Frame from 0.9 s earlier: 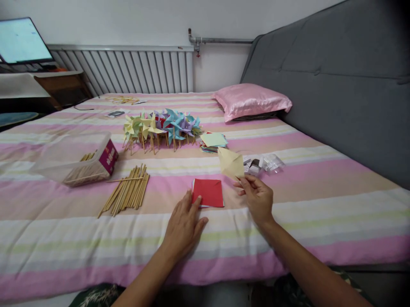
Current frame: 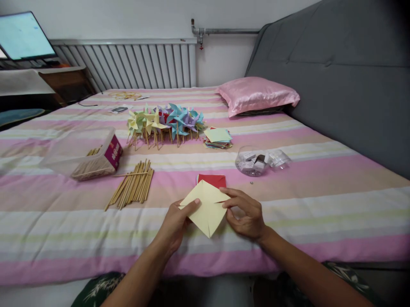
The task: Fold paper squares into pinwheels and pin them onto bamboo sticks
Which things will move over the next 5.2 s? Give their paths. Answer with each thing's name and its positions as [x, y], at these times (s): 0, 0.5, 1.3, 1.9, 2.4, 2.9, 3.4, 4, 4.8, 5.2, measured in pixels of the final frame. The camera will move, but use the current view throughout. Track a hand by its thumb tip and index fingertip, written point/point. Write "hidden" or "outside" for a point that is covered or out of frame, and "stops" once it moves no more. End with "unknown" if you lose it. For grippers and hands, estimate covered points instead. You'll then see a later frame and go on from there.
pale yellow pinwheel paper: [206, 206] [197, 198] [201, 201] [202, 205] [207, 212] [207, 211] [205, 210] [203, 211] [214, 232] [215, 241]
left hand: [201, 199]/[204, 196] [195, 196]/[195, 191] [199, 198]/[198, 194] [200, 201]/[201, 194] [205, 206]/[205, 203] [203, 203]/[204, 201] [195, 196]/[196, 196] [197, 199]/[194, 208] [202, 210]/[200, 212] [196, 215]/[201, 217]
right hand: [229, 209]/[224, 207] [221, 212]/[215, 197] [226, 204]/[221, 191] [229, 203]/[222, 193] [227, 204]/[218, 200] [228, 208]/[217, 208] [226, 210]/[217, 209] [228, 201]/[224, 188] [218, 219]/[213, 212] [216, 227]/[211, 218]

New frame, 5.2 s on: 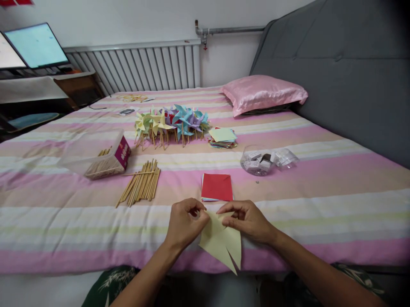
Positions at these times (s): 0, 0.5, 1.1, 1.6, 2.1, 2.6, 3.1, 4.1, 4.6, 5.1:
pale yellow pinwheel paper: [221, 237] [221, 229] [218, 227] [219, 219] [204, 206] [211, 215] [212, 217] [215, 218] [212, 209] [218, 211]
left hand: [202, 212]/[207, 214] [194, 199]/[205, 199] [204, 195]/[211, 199] [219, 210]/[224, 212] [202, 195]/[206, 197] [210, 202]/[215, 206] [212, 206]/[218, 209] [220, 217]/[221, 211] [217, 206]/[214, 199] [217, 205]/[218, 200]
right hand: [222, 223]/[217, 215] [226, 215]/[222, 207] [226, 212]/[223, 205] [227, 205]/[225, 201] [232, 199]/[227, 188] [228, 221]/[220, 224] [223, 226]/[221, 226] [223, 218]/[226, 224] [221, 208]/[230, 185] [225, 204]/[227, 187]

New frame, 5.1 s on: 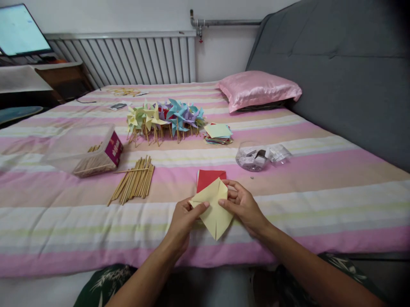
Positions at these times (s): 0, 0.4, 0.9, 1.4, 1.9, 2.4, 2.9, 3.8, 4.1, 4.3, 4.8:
pale yellow pinwheel paper: [213, 207] [213, 209] [211, 210] [212, 212] [214, 215] [214, 216] [214, 217] [201, 203] [205, 209] [206, 210] [208, 207]
left hand: [211, 202]/[213, 196] [213, 203]/[213, 202] [213, 206]/[210, 201] [213, 205]/[212, 204] [216, 213]/[215, 217] [215, 214]/[215, 217] [219, 216]/[215, 218] [199, 198]/[201, 193] [205, 205]/[208, 198] [208, 207]/[211, 201] [211, 205]/[210, 206]
right hand: [220, 200]/[222, 183] [217, 203]/[223, 188] [218, 205]/[217, 202] [220, 206]/[221, 206] [220, 209]/[219, 209] [219, 211]/[218, 213] [218, 212]/[216, 211] [223, 215]/[212, 206] [218, 222]/[211, 222] [217, 224]/[213, 222] [216, 211]/[218, 215]

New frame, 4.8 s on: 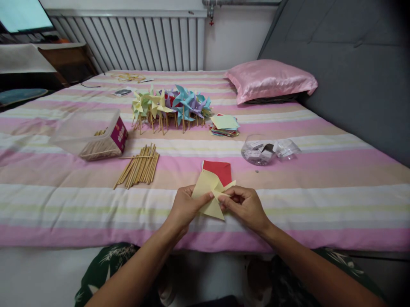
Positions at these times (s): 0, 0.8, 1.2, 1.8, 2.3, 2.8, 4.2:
pale yellow pinwheel paper: [212, 194] [212, 195] [212, 195] [213, 196] [216, 196] [220, 202] [215, 202]
left hand: [216, 193]/[214, 194] [219, 195]/[216, 196] [219, 194]/[216, 194] [219, 193]/[217, 194] [220, 195]/[220, 191] [220, 195]/[223, 194] [215, 195]/[215, 193]
right hand: [220, 199]/[221, 203] [218, 197]/[224, 202] [218, 197]/[225, 202] [218, 196]/[226, 202] [221, 193]/[231, 173] [223, 195]/[223, 177] [220, 198]/[219, 196]

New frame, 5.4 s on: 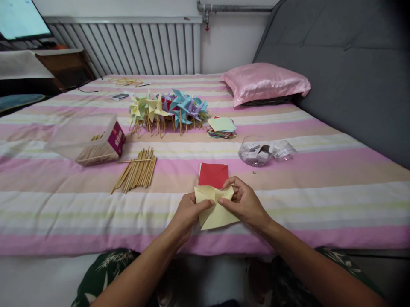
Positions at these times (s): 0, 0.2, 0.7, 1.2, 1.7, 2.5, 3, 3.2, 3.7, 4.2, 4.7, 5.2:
pale yellow pinwheel paper: [216, 206] [216, 207] [215, 209] [201, 189] [206, 195] [211, 192] [213, 191] [214, 191] [213, 192] [215, 193] [210, 191] [216, 196]
left hand: [217, 201]/[219, 196] [220, 203]/[219, 197] [219, 204]/[218, 196] [198, 185]/[196, 180] [205, 190]/[205, 183] [210, 193]/[209, 190] [213, 195]/[210, 201] [213, 196]/[210, 203] [214, 195]/[211, 201] [215, 196]/[212, 204] [210, 192]/[209, 189] [215, 197]/[215, 191]
right hand: [219, 200]/[224, 189] [219, 200]/[224, 189] [218, 203]/[220, 187] [225, 199]/[220, 191] [213, 211]/[209, 208] [216, 196]/[219, 201] [217, 196]/[219, 201] [217, 195]/[221, 202] [216, 198]/[219, 201] [217, 198]/[219, 201] [215, 201]/[228, 175] [217, 196]/[217, 198]

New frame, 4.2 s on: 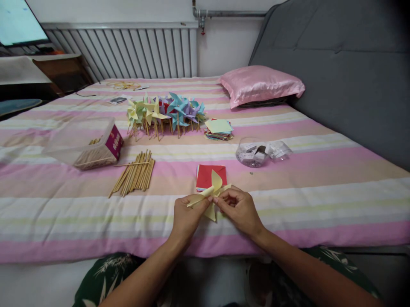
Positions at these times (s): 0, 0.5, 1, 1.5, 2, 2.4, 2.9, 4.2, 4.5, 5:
pale yellow pinwheel paper: [212, 194] [208, 193] [213, 198] [219, 204] [217, 213] [208, 202] [200, 197] [207, 195] stops
left hand: [212, 198]/[210, 206] [207, 194]/[206, 191] [212, 198]/[212, 193] [216, 200]/[217, 202] [220, 211]/[214, 215] [210, 199]/[207, 202] [202, 193]/[203, 192] [211, 198]/[210, 200] [211, 198]/[209, 206] [211, 199]/[212, 204]
right hand: [214, 199]/[216, 203] [212, 202]/[225, 177] [214, 198]/[214, 199] [219, 200]/[221, 203] [216, 211]/[216, 211] [216, 199]/[216, 192] [212, 212]/[204, 205] [214, 199]/[215, 202] stops

